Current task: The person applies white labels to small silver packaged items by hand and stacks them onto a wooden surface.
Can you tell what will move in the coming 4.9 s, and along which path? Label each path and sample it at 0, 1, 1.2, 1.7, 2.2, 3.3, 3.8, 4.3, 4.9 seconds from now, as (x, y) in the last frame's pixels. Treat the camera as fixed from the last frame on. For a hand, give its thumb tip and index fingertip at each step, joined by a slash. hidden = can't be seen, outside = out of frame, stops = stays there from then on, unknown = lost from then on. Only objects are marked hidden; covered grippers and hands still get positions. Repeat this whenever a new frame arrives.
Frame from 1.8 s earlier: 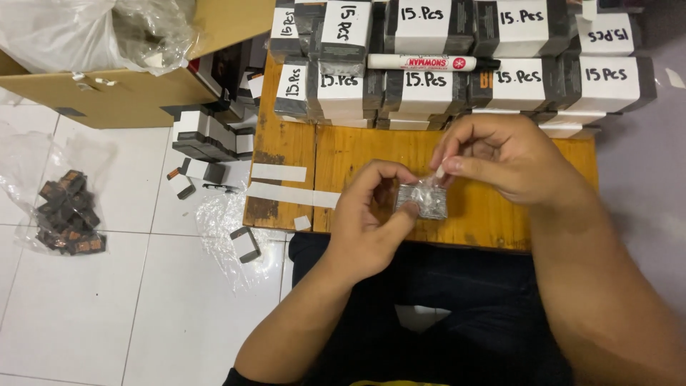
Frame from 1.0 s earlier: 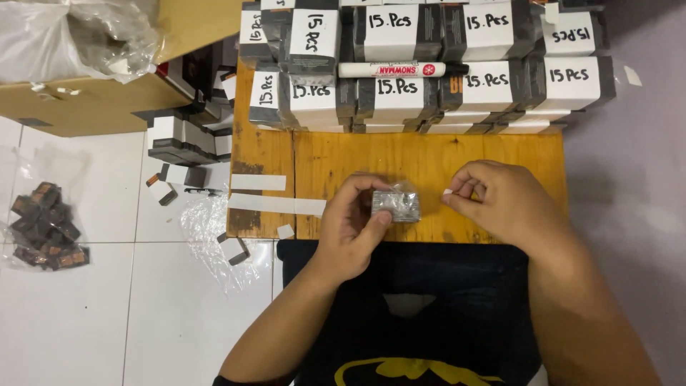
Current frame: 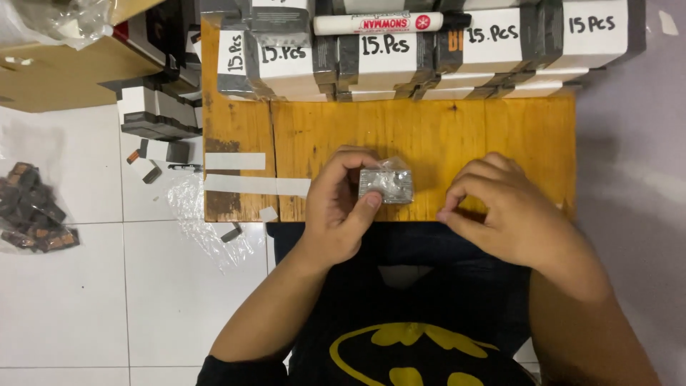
left hand: (377, 190)/(380, 167) (380, 192)/(361, 165) (384, 209)/(365, 177) (380, 212)/(355, 176) (388, 211)/(373, 181) (397, 203)/(398, 183) (391, 194)/(394, 185) (392, 188)/(390, 179) (394, 184)/(361, 168)
right hand: (440, 224)/(451, 216) (427, 213)/(441, 164) (415, 172)/(406, 141) (409, 137)/(398, 141) (391, 158)/(402, 165) (403, 212)/(401, 183) (399, 190)/(396, 174) (398, 181)/(399, 174) (387, 194)/(380, 157)

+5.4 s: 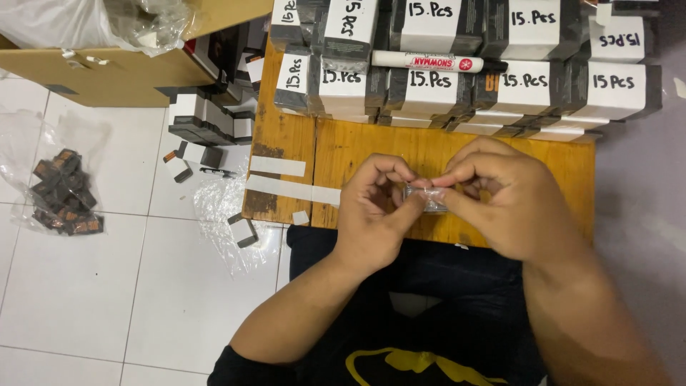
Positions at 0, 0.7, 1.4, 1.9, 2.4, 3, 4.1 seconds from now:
left hand: (428, 193)/(412, 180) (425, 193)/(429, 176) (431, 193)/(434, 189) (428, 202)/(425, 185) (428, 194)/(429, 189) (429, 197)/(431, 193) (432, 207)/(429, 202)

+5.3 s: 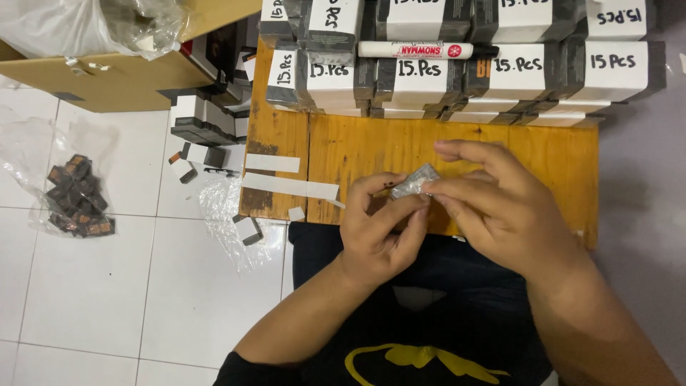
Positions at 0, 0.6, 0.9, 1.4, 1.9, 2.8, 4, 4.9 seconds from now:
plastic-wrapped pack labeled 15 Pcs: (416, 184) (419, 187) (421, 190) (419, 192) (421, 191) (417, 192) (419, 192) (395, 173)
small white tape piece: (458, 239) (458, 239) (458, 239) hidden hidden (421, 196) (429, 191) hidden
left hand: (421, 203)/(422, 198) (423, 229)/(432, 203) (426, 219)/(424, 209) (426, 220)/(426, 203) (429, 219)/(427, 204) (431, 214)/(428, 204) (431, 215)/(428, 204) (360, 167)/(354, 148)
right hand: (441, 196)/(428, 185) (440, 193)/(429, 189) (437, 191)/(431, 190) (443, 192)/(449, 170) (455, 246)/(456, 235) (434, 187)/(434, 190) (437, 186)/(420, 186) (425, 181)/(431, 132)

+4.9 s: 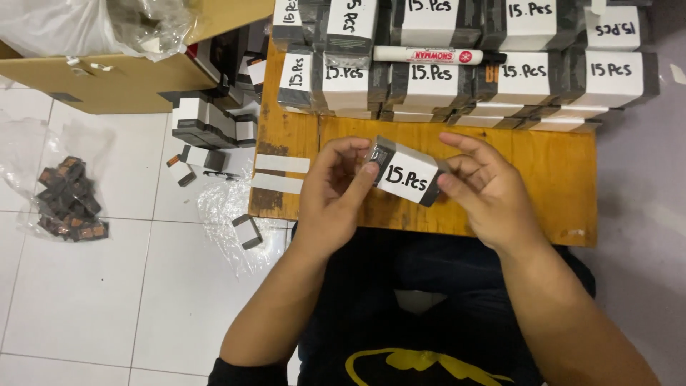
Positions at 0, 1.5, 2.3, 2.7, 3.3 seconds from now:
plastic-wrapped pack labeled 15 Pcs: (406, 173) (264, 84) (294, 68) stops
plastic-wrapped pack labeled 15 Pcs: (530, 19) (530, 19) (534, 18) (567, 1) (458, 175)
left hand: (377, 164)/(370, 146) (250, 99)/(243, 91) (278, 90)/(269, 68) (268, 92)/(256, 71) (453, 199)/(450, 136)
right hand: (438, 179)/(443, 132) (438, 166)/(445, 152) (554, 15)/(568, 31) outside (470, 172)/(482, 161)

